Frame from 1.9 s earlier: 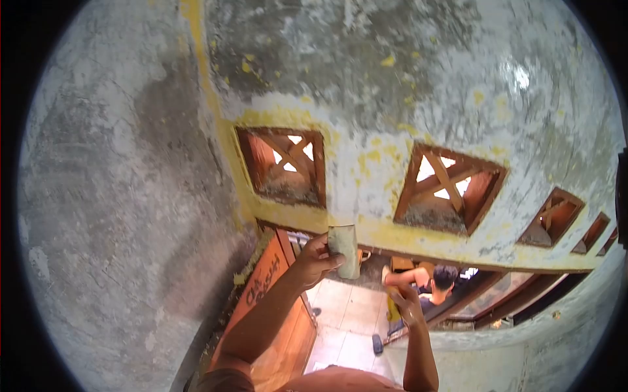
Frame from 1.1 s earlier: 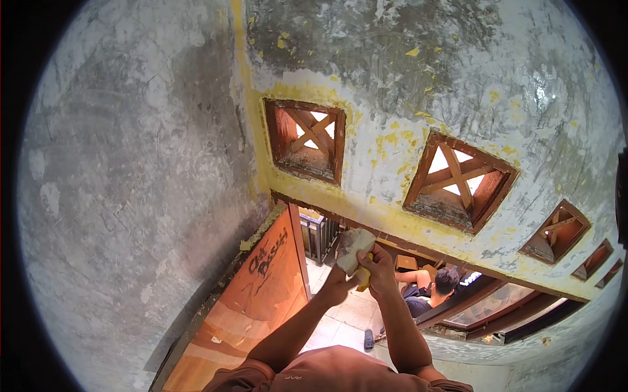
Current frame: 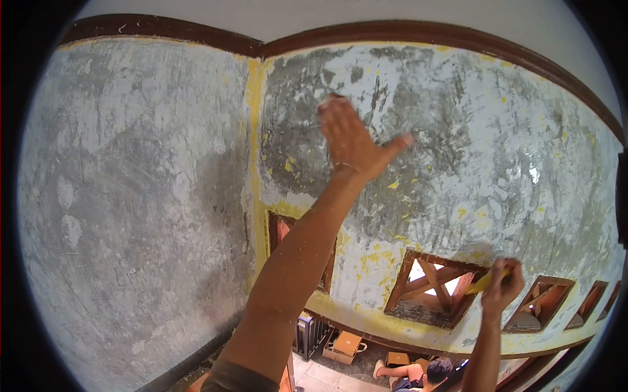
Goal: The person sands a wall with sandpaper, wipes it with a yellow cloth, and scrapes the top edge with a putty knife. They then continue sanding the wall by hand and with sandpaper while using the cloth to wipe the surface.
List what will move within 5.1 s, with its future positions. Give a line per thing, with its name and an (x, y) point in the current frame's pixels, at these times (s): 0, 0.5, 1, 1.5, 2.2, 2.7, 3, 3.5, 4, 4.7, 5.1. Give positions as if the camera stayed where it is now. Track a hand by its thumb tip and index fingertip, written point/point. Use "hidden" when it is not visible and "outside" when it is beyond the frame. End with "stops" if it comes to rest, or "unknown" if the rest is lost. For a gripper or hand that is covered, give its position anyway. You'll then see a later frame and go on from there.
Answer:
folded sandpaper sheet: (335, 106) (388, 141) (322, 81) (382, 113) (369, 111) (365, 104) (388, 136) (331, 76) (370, 100) (370, 117) (376, 139)
yellow cloth: (485, 281) (495, 246) stops
left hand: (411, 156)/(352, 105) (406, 203)/(387, 128) (387, 145)/(349, 84) (401, 181)/(382, 111) (389, 176)/(375, 112) (374, 163)/(369, 100) (387, 187)/(389, 122) (375, 136)/(353, 80) (385, 151)/(362, 90) (383, 165)/(362, 100) (375, 177)/(364, 112)
right hand: (501, 259)/(499, 264) (511, 222)/(510, 227) (509, 225)/(507, 230) (507, 226)/(507, 230) (505, 225)/(506, 229) stops

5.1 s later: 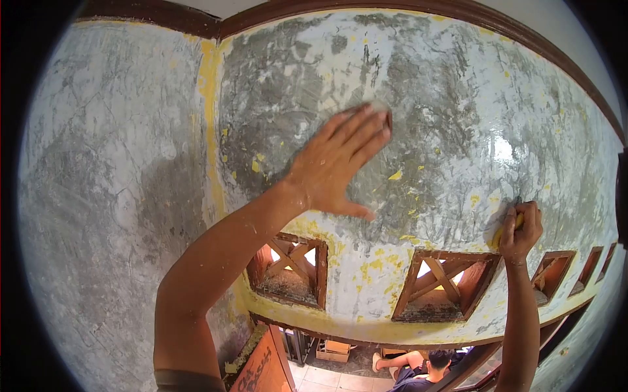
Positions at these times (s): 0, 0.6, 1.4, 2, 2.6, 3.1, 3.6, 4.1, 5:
folded sandpaper sheet: (372, 120) (294, 61) (365, 75) (279, 41) (323, 29) (345, 33) (388, 44) (293, 33) (420, 60)
left hand: (374, 167)/(355, 87) (364, 112)/(310, 58) (388, 161)/(376, 84) (361, 94)/(327, 38) (370, 78)/(322, 26) (419, 71)/(369, 23) (414, 97)/(386, 34) (370, 51)/(312, 25) (432, 118)/(419, 53)
right hand: (514, 211)/(517, 212) (514, 211)/(516, 213) (514, 211)/(516, 212) (513, 212)/(516, 213) (513, 212)/(515, 213) (513, 213)/(516, 214) (514, 212)/(516, 214) (512, 216)/(516, 215) (506, 221)/(512, 220)

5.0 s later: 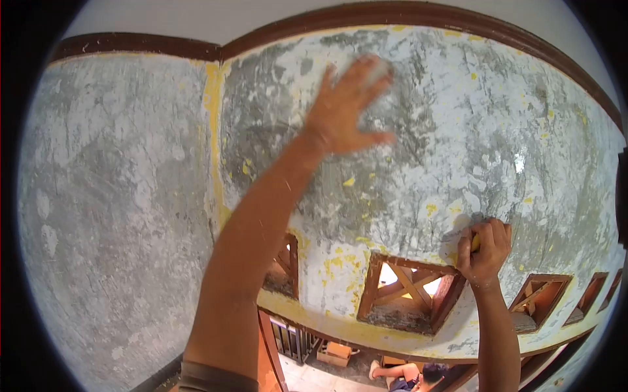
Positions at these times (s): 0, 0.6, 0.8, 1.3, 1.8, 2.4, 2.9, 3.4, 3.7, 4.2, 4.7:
folded sandpaper sheet: (373, 73) (331, 82) (303, 89) (307, 116) (339, 119) (329, 126) (250, 113) (298, 111) (246, 97) (322, 147) (261, 87)
left hand: (387, 128)/(373, 66) (360, 126)/(324, 78) (343, 143)/(312, 93) (338, 156)/(300, 110) (349, 165)/(328, 103) (340, 165)/(315, 111) (309, 144)/(277, 101) (321, 152)/(292, 102) (306, 119)/(269, 85) (330, 184)/(314, 120) (327, 137)/(291, 85)

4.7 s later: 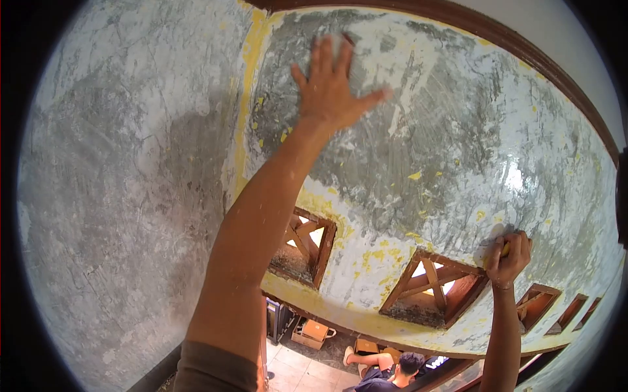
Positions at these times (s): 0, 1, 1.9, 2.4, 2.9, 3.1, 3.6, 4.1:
folded sandpaper sheet: (334, 49) (381, 108) (403, 91) (415, 81) (334, 31) (413, 91) (393, 75) (372, 60)
left hand: (397, 124)/(368, 58) (404, 171)/(381, 90) unknown

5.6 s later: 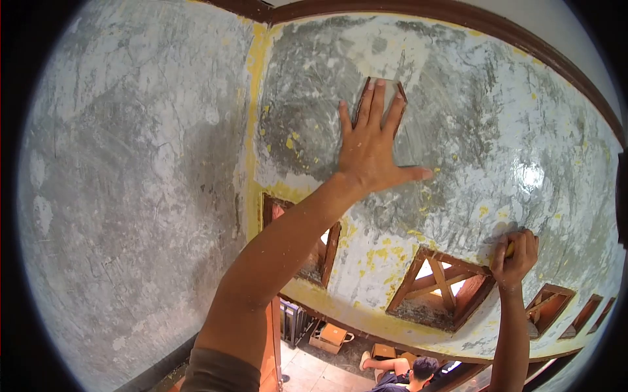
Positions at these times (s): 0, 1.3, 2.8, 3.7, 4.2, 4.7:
folded sandpaper sheet: (384, 97) hidden hidden (225, 212) (193, 207) (210, 213)
yellow cloth: (508, 250) (508, 248) hidden (286, 154) (496, 56) (300, 82)

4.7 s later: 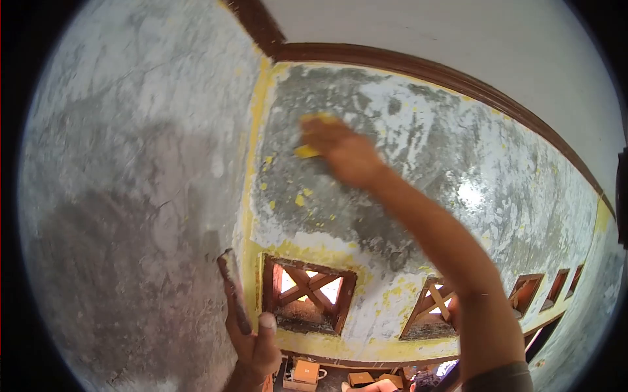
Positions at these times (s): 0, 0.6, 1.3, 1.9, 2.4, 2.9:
yellow cloth: (314, 134) (289, 157) (473, 126) (324, 382) hidden hidden
left hand: (266, 316)/(237, 277) (264, 314)/(235, 273) (260, 305)/(234, 269) (265, 314)/(239, 277) (255, 306)/(257, 273) (354, 328)/(353, 303)
right hand: (329, 148)/(311, 131) (291, 174)/(281, 153) (457, 131)/(462, 117) outside/(322, 375) outside unknown

